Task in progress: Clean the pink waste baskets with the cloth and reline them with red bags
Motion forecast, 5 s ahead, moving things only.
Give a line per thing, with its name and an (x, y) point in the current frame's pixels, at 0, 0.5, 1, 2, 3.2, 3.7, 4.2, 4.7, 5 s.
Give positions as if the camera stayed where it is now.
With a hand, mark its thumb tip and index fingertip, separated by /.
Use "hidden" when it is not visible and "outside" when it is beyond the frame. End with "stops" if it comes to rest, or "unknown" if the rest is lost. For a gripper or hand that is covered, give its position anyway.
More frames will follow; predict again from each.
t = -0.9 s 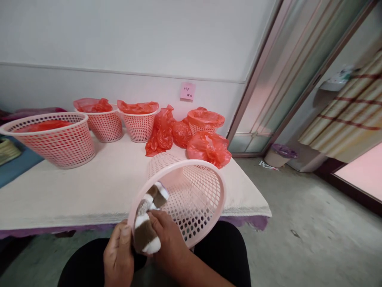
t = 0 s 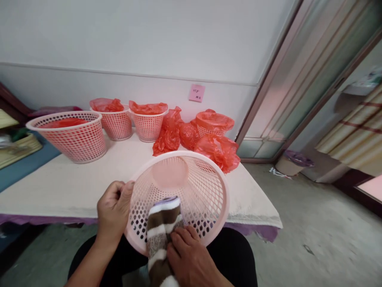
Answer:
pink perforated waste basket: (177, 199) (181, 188) (167, 211) (172, 196) (178, 210) (175, 209) (173, 187) (168, 206) (174, 207)
brown and white striped cloth: (162, 238) (159, 221) (160, 206) (154, 241) (158, 203) (160, 228) (156, 228) (165, 212) (155, 201)
left hand: (131, 183)/(126, 198) (149, 207)/(143, 216) (115, 223)/(120, 231) (120, 190)/(117, 206) (133, 215)/(130, 230) (127, 212)/(124, 226) (140, 187)/(134, 196) (126, 199)/(120, 212) (138, 205)/(130, 219)
right hand: (164, 258)/(166, 249) (157, 238)/(154, 224) (163, 215)/(163, 214) (159, 256)/(155, 240) (160, 218)/(159, 212) (168, 246)/(167, 243) (159, 239)/(156, 229) (170, 222)/(171, 221) (160, 214)/(158, 207)

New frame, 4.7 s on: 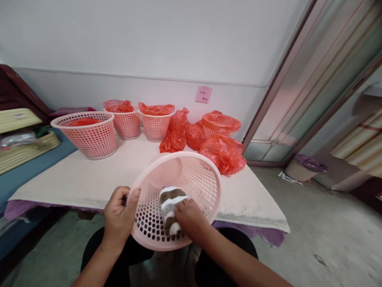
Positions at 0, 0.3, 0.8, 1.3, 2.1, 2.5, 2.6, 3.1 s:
pink perforated waste basket: (175, 199) (181, 200) (175, 199) (173, 187) (181, 204) (173, 202) (175, 201) (173, 190)
brown and white striped cloth: (171, 207) (162, 196) (163, 196) (162, 225) (181, 188) (173, 219) (188, 203) (160, 204)
left hand: (138, 190)/(132, 202) (148, 196)/(142, 208) (140, 193)/(134, 203) (142, 168)/(134, 180) (142, 202)/(138, 212) (129, 195)/(127, 203) (134, 196)/(131, 204) (134, 204)/(136, 212)
right hand: (176, 216)/(177, 216) (167, 209)/(165, 203) (168, 209)/(168, 207) (167, 237)/(162, 224) (183, 195)/(183, 194) (181, 224)/(181, 225) (192, 212)/(192, 213) (168, 219)/(161, 213)

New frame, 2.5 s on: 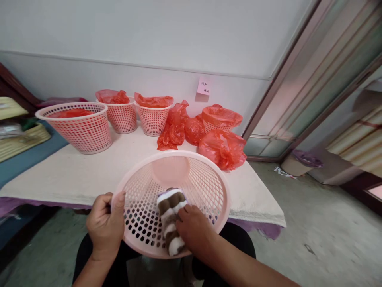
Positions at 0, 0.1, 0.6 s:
pink perforated waste basket: (171, 201) (174, 200) (171, 188)
brown and white striped cloth: (171, 217) (187, 201) (157, 202)
left hand: (123, 196)/(121, 204) (128, 196)/(125, 205) (129, 204)/(131, 213)
right hand: (180, 222)/(180, 223) (191, 209)/(191, 211) (166, 218)/(159, 211)

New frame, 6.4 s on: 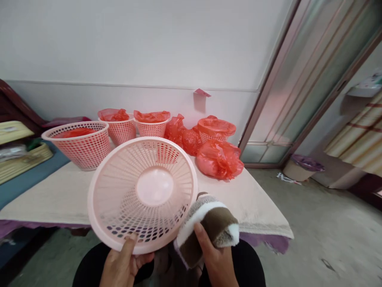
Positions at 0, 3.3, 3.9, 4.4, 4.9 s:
pink perforated waste basket: (144, 194) hidden (142, 194) (149, 193) (161, 186)
brown and white striped cloth: (206, 227) (195, 188) (159, 208) (181, 198) (149, 227)
right hand: (195, 223)/(203, 209) (195, 196)/(191, 184) (162, 227)/(163, 208) (178, 219)/(176, 204) (153, 250)/(147, 238)

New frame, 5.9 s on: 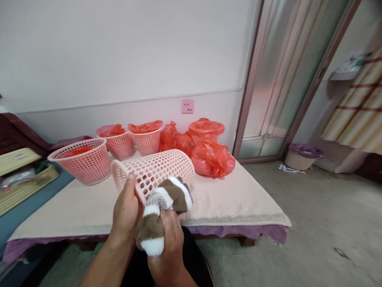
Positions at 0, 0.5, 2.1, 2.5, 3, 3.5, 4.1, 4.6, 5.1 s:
pink perforated waste basket: (153, 177) (142, 205) hidden (153, 179) (147, 200) (154, 196) (159, 188) (156, 185) (152, 195)
brown and white striped cloth: (162, 209) (192, 199) (151, 221) (162, 211) (185, 203) (198, 195) (176, 201) (159, 217) (184, 202)
left hand: (137, 172)/(150, 167) (155, 261)/(169, 231) unknown
right hand: (155, 226)/(155, 214) (175, 204)/(178, 199) (143, 244)/(143, 220) (153, 231)/(158, 212) (170, 214)/(174, 205) (191, 199)/(192, 197) (171, 217)/(170, 202) (150, 248)/(152, 215) (172, 216)/(174, 210)

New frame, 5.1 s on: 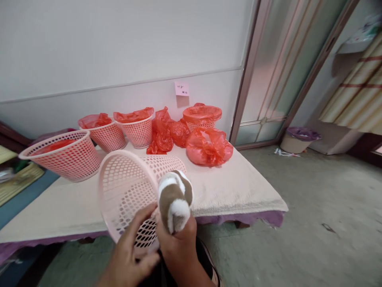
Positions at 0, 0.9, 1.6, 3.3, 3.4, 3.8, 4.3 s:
pink perforated waste basket: (136, 195) (147, 184) (140, 176) (141, 189) (143, 183) (145, 171) (141, 192)
brown and white striped cloth: (175, 200) (154, 211) (146, 220) hidden (167, 209) (156, 213) (190, 191)
left hand: (157, 241)/(154, 207) (130, 221)/(126, 211) (120, 193)/(127, 194) (120, 206)/(117, 197) (123, 201)/(122, 193) (135, 181)/(140, 180) (158, 248)/(160, 220)
right hand: (161, 218)/(163, 211) (147, 232)/(145, 210) (137, 247)/(140, 220) unknown

